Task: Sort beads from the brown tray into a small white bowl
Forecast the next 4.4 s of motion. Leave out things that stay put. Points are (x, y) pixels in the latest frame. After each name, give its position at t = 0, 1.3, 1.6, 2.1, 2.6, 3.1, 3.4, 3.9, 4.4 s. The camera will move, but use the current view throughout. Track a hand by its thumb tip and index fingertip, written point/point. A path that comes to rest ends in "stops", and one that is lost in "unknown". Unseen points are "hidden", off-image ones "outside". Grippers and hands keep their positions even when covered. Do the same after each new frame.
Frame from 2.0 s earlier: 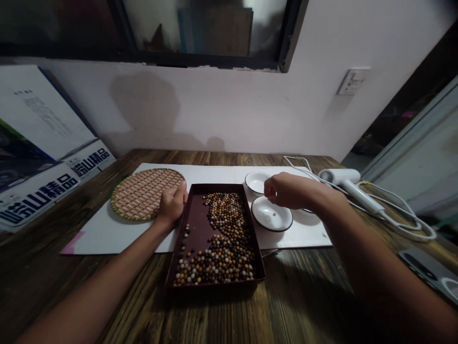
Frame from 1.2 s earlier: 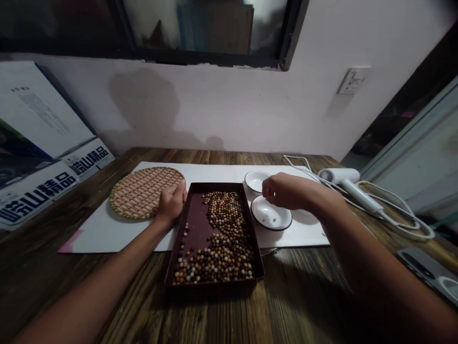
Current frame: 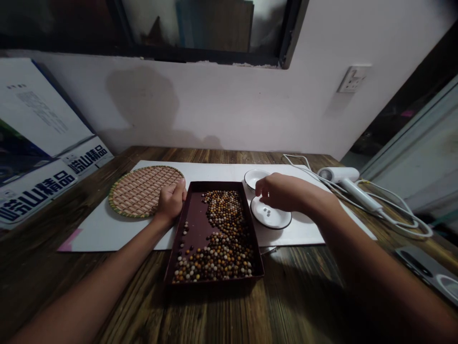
small light bead: hidden hidden hidden hidden hidden hidden (235, 209) (241, 200) (259, 187)
right hand: (267, 200)/(257, 198) (271, 190)/(268, 188) (259, 197)/(248, 194) (246, 213)/(243, 220) (244, 215)/(243, 221) (242, 214)/(242, 217) (242, 208)/(242, 215) (247, 199)/(248, 207) (267, 188)/(261, 192)

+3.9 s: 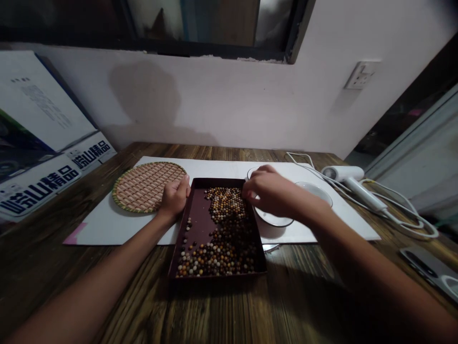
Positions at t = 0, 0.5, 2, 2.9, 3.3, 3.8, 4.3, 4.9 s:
small light bead: (245, 197) (264, 184) hidden hidden hidden hidden hidden hidden
pinch of small light beads: hidden hidden hidden (216, 210) (213, 213) (257, 179) (262, 183) (264, 186)
right hand: (251, 196)/(252, 204) (271, 185)/(265, 189) (231, 206)/(231, 213) (224, 212)/(221, 219) (219, 216)/(218, 223) (264, 180)/(259, 185) (274, 185)/(263, 187) (275, 188)/(265, 191)

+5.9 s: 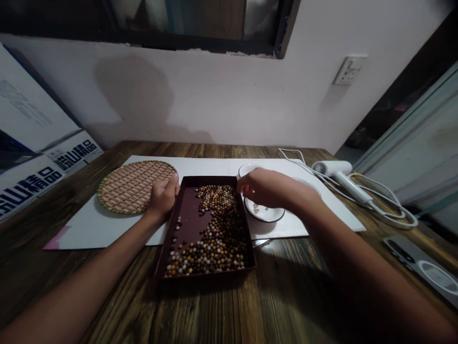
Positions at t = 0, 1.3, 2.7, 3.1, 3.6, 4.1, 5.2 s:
pinch of small light beads: hidden hidden hidden (196, 228) (208, 217) (200, 210) (254, 194)
right hand: (251, 192)/(242, 196) (227, 208)/(226, 213) (213, 223)/(202, 230) (209, 227)/(202, 231) (215, 225)/(216, 226) (210, 217)/(210, 218) (261, 198)/(253, 196)

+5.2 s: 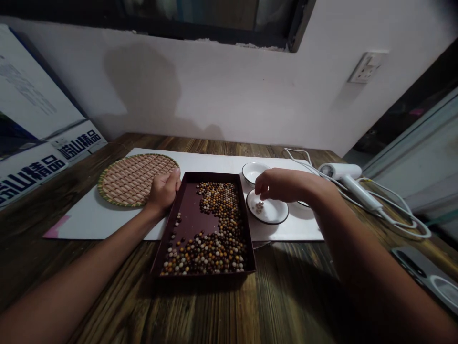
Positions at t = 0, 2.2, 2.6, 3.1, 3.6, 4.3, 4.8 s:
pinch of small light beads: (258, 194) (257, 208) (257, 208) (257, 208) hidden hidden hidden
small light bead: hidden hidden hidden hidden (202, 203) (220, 194) (275, 192)
right hand: (264, 199)/(256, 196) (262, 200)/(255, 203) (215, 207)/(208, 212) (207, 206)/(204, 214) (207, 207)/(200, 213) (223, 199)/(221, 199) (275, 195)/(276, 189)

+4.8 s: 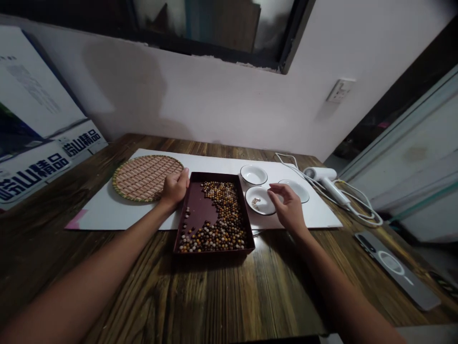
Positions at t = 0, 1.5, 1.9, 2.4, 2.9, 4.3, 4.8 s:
right hand: (269, 192)/(269, 187) (249, 212)/(244, 211) (227, 221)/(225, 225) (223, 222)/(221, 230) (230, 218)/(217, 218) (230, 233)/(218, 233) (225, 230)/(223, 235)

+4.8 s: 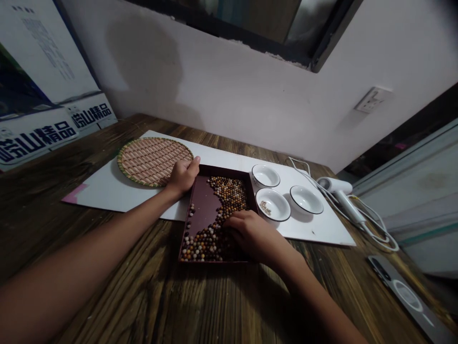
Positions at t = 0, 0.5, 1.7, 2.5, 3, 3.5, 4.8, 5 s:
pinch of small light beads: hidden (225, 229) (229, 226) (338, 201) (300, 198) (313, 198) (277, 207) (277, 207)
right hand: (232, 230)/(229, 235) (229, 232)/(227, 239) (230, 231)/(227, 235) (331, 203)/(338, 205) (294, 200)/(297, 200) (307, 198)/(308, 197) (285, 205)/(280, 201) (279, 205)/(273, 202)

